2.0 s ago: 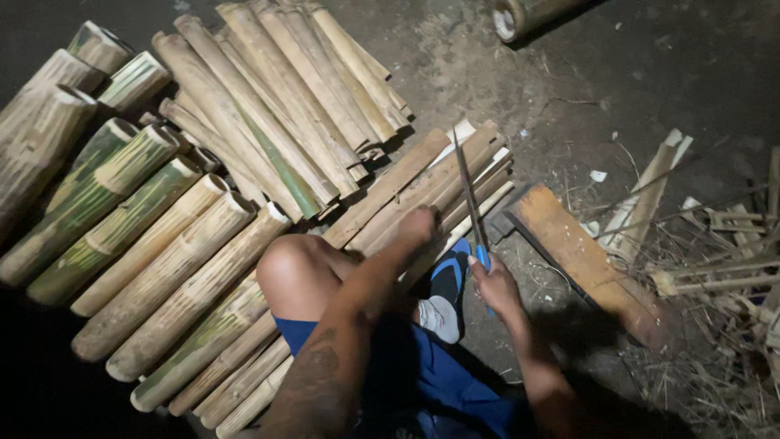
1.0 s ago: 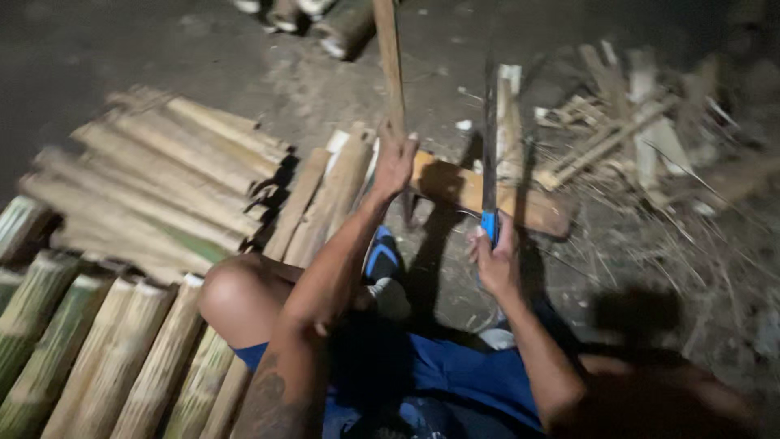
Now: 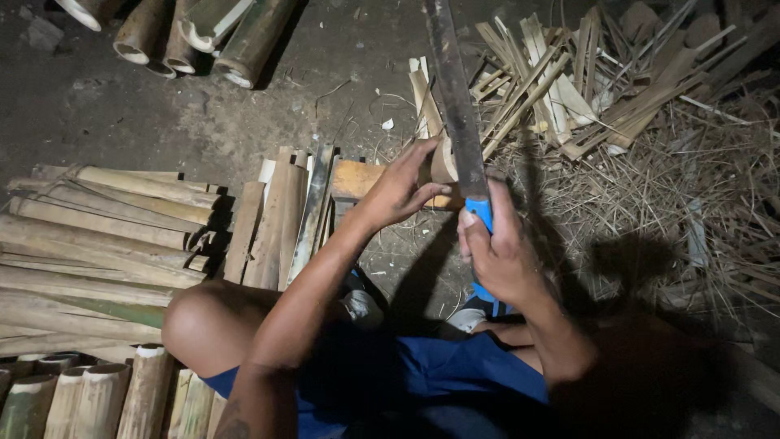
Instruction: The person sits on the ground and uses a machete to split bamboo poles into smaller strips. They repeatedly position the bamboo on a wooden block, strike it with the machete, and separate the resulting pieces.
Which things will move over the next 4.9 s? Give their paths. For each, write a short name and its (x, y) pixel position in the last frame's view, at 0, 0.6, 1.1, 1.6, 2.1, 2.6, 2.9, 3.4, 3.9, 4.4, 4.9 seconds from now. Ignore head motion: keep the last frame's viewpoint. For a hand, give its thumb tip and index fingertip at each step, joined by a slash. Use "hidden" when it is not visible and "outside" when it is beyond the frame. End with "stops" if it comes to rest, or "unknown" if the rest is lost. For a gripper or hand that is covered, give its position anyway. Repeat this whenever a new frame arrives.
machete with blue handle: (466, 140) (477, 142) (460, 123) (460, 122) (490, 80) (434, 130) (415, 150) (412, 173) (422, 174) (416, 176) (460, 106)
split bamboo slat: (442, 165) (452, 159) (450, 147) (456, 155) (453, 126) (437, 151) (452, 150) (390, 109) (388, 83) (379, 93) (375, 89)
left hand: (447, 190)/(440, 139) (451, 178)/(438, 127) (450, 169)/(433, 124) (450, 175)/(437, 123) outside (385, 44)/(369, 36) (371, 89)/(361, 96) (373, 100)/(384, 73) (389, 49)/(389, 19) (370, 57)/(357, 23) (363, 46)/(353, 12)
right hand: (468, 217)/(466, 186) (474, 204)/(489, 177) (480, 195)/(494, 179) (485, 195)/(502, 178) (517, 159)/(525, 136) (482, 179)/(483, 197) (470, 202)/(479, 191) (434, 215)/(436, 204) (436, 201)/(444, 182) (424, 220)/(424, 210) (435, 177)/(438, 172)

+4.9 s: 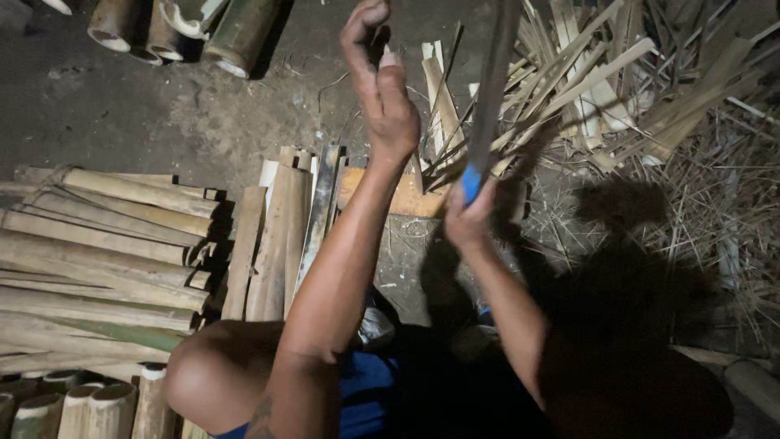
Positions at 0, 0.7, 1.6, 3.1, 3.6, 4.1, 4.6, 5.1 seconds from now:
machete with blue handle: (487, 110) (441, 189) (428, 185) (421, 196) (447, 212) (444, 212) (444, 218) (418, 202)
split bamboo slat: (402, 110) (413, 117) (409, 189) (416, 180) (408, 181) (406, 187) (399, 156) (385, 164)
left hand: (390, 58)/(380, 17) (395, 60)/(392, 28) (408, 158)/(398, 146) (409, 142)/(381, 148) (399, 143)/(373, 145) (379, 173)/(368, 155) (413, 179)/(407, 156) (349, 114)/(360, 106)
right hand: (456, 188)/(458, 181) (449, 233)/(454, 221) (458, 258)/(449, 260) (436, 245)/(436, 243) (455, 240)/(456, 251) (449, 241)/(452, 242) (455, 252)/(451, 264) (440, 249)/(435, 253)

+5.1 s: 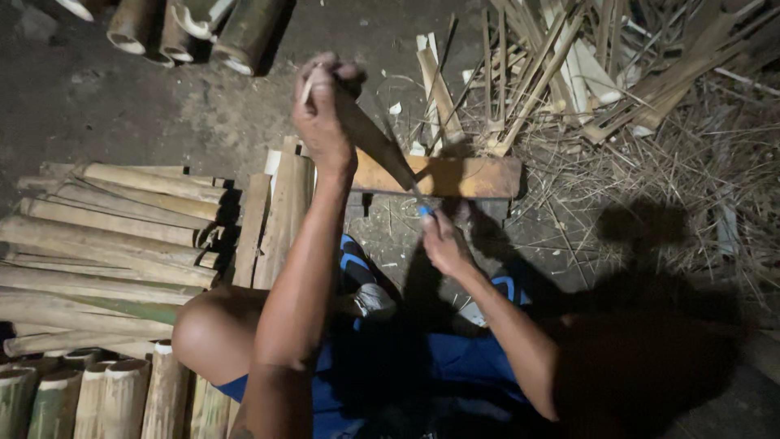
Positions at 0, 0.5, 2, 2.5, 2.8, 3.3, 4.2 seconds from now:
machete with blue handle: (409, 180) (414, 193) (417, 159) (433, 184) (392, 176) (270, 240) (311, 225)
split bamboo slat: (366, 132) (354, 170) (378, 122) (345, 122) (295, 105) (208, 242) (172, 166)
split bamboo slat: (251, 229) (251, 229) (251, 229) (251, 229) (251, 229) (251, 229) (250, 266)
left hand: (328, 83)/(340, 78) (291, 121)/(312, 124) (360, 85)/(313, 68) (358, 124)/(334, 112) (312, 131)/(288, 129) (206, 247)/(174, 270) (277, 259)/(252, 253)
right hand: (431, 224)/(428, 230) (436, 229)/(438, 231) (435, 208)/(438, 214) (443, 210)/(445, 228) (415, 210)/(418, 227) (315, 257)/(328, 268) (349, 262)/(361, 269)

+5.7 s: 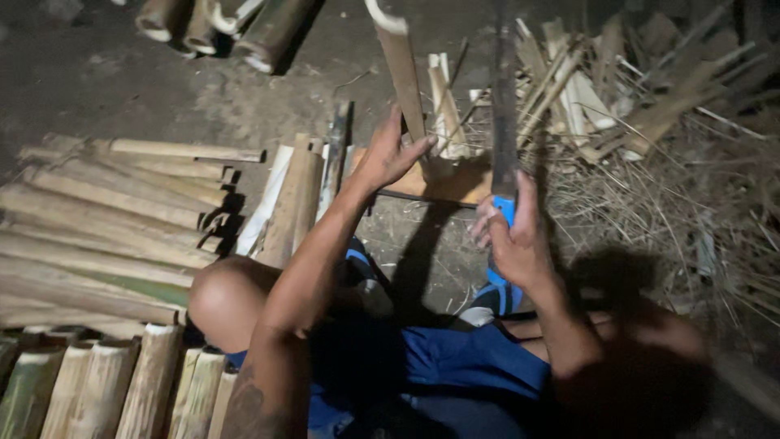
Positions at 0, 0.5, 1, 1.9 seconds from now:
machete with blue handle: (503, 140) (483, 133) (482, 129) (503, 137)
split bamboo slat: (407, 91) (460, 154) (463, 152) (477, 139)
left hand: (431, 141)/(403, 97) (460, 187)/(460, 118) (465, 189)/(462, 114) (462, 175)/(447, 112)
right hand: (492, 207)/(503, 173) (485, 208)/(489, 177) (487, 205)/(490, 175) (505, 186)/(517, 169)

